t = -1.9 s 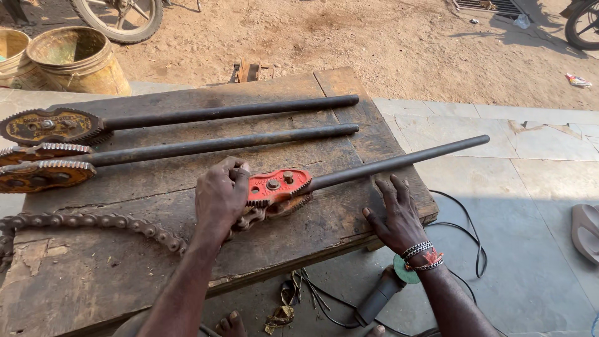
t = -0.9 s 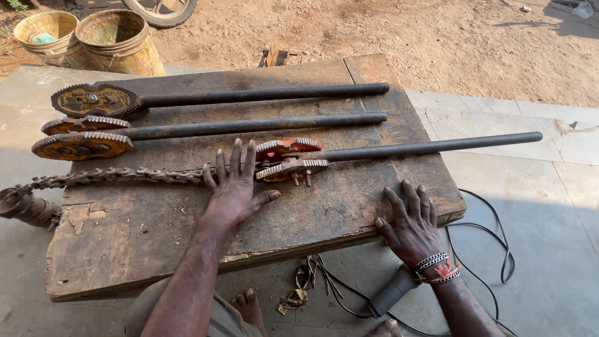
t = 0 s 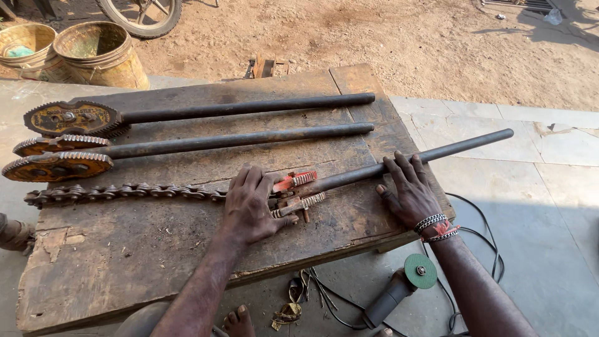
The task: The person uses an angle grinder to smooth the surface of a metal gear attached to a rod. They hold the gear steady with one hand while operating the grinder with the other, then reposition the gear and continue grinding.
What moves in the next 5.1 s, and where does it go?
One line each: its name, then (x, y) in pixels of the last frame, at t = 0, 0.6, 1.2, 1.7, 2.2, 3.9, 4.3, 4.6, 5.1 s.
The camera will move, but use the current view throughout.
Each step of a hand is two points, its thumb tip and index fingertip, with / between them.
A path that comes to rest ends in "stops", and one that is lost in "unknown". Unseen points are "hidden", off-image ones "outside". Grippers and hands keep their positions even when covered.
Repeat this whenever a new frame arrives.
left hand: (296, 225)/(276, 175) (286, 213)/(278, 172) (295, 213)/(279, 162) (295, 210)/(274, 159) (294, 207)/(271, 166) unknown
right hand: (378, 189)/(389, 158) (374, 176)/(382, 153) (370, 197)/(383, 154) (369, 196)/(382, 154) (380, 181)/(392, 158) unknown

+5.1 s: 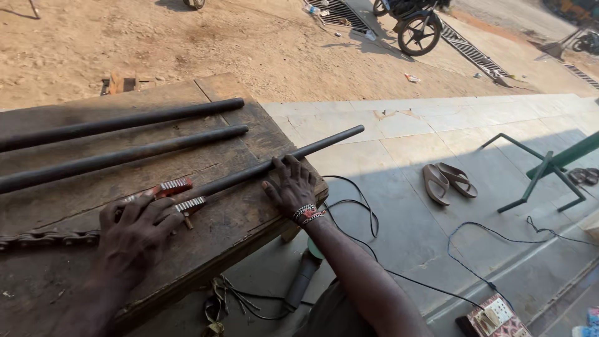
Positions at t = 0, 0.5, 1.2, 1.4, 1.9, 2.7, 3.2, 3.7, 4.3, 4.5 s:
left hand: (166, 238)/(175, 218) (164, 222)/(189, 218) (166, 219)/(184, 221) (157, 222)/(183, 222) (167, 222)/(183, 219) (168, 218)/(183, 220) (168, 223)/(181, 219) (155, 220)/(188, 221) (142, 224)/(146, 210) (146, 228)/(152, 214)
right hand: (264, 185)/(276, 157) (275, 184)/(287, 158) stops

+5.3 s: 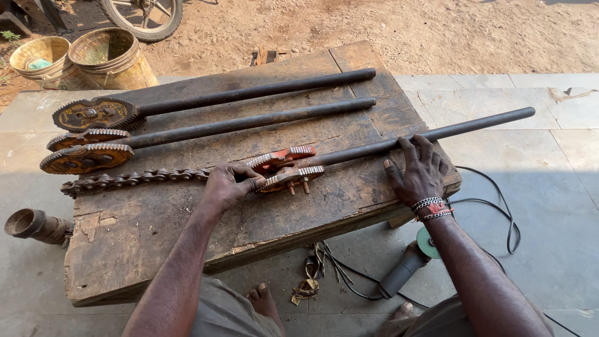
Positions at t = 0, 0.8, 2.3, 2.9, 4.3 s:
left hand: (262, 183)/(259, 180) (285, 175)/(273, 151) (282, 188)/(264, 146) stops

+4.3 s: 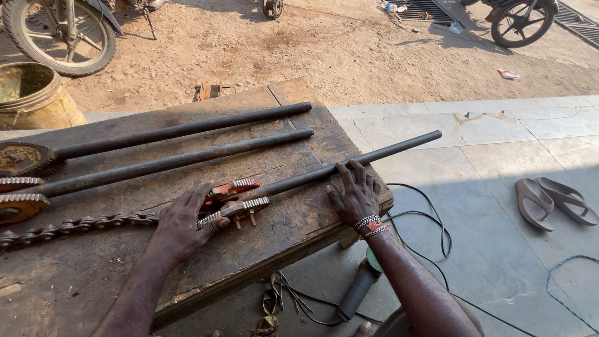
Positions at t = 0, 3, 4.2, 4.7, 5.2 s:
angle grinder with green disc: (363, 282) (363, 282) (366, 267) (389, 265) (465, 194)
left hand: (227, 226)/(207, 183) outside (244, 213)/(214, 181) (245, 216)/(218, 183) (254, 217)/(220, 186)
right hand: (328, 190)/(340, 164) (321, 187)/(329, 166) (344, 275)/(374, 281) (371, 260)/(374, 269) (433, 219)/(432, 199)

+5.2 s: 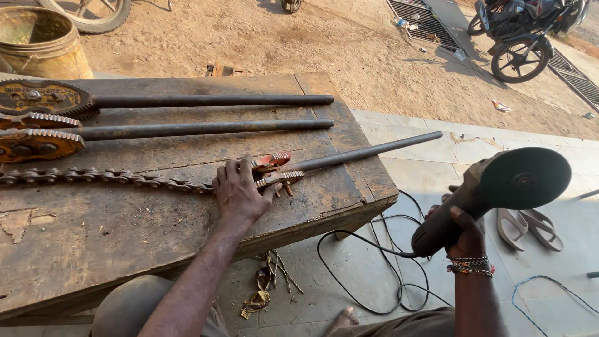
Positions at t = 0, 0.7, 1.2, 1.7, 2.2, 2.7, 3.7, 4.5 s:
red-jawed chain pipe wrench: (295, 168) (298, 170) (298, 170) (298, 170) (298, 170) (285, 172) (278, 174) (280, 176)
angle grinder with green disc: (477, 197) (373, 194) (372, 180) (364, 185) (363, 189) (339, 193) (329, 197) (326, 197)
left hand: (280, 192)/(253, 157) (352, 262)/(321, 214) (362, 253)/(319, 214) (353, 260)/(332, 226) (354, 272)/(339, 245) (265, 203)/(263, 178) (248, 203)/(269, 180) (252, 201)/(269, 180)
right hand: (445, 215)/(444, 199) (386, 199)/(345, 186) (392, 186)/(357, 174) (384, 190)/(349, 173) (359, 193)/(341, 191) (321, 203)/(323, 191) (318, 209)/(323, 195) (316, 214)/(325, 198)

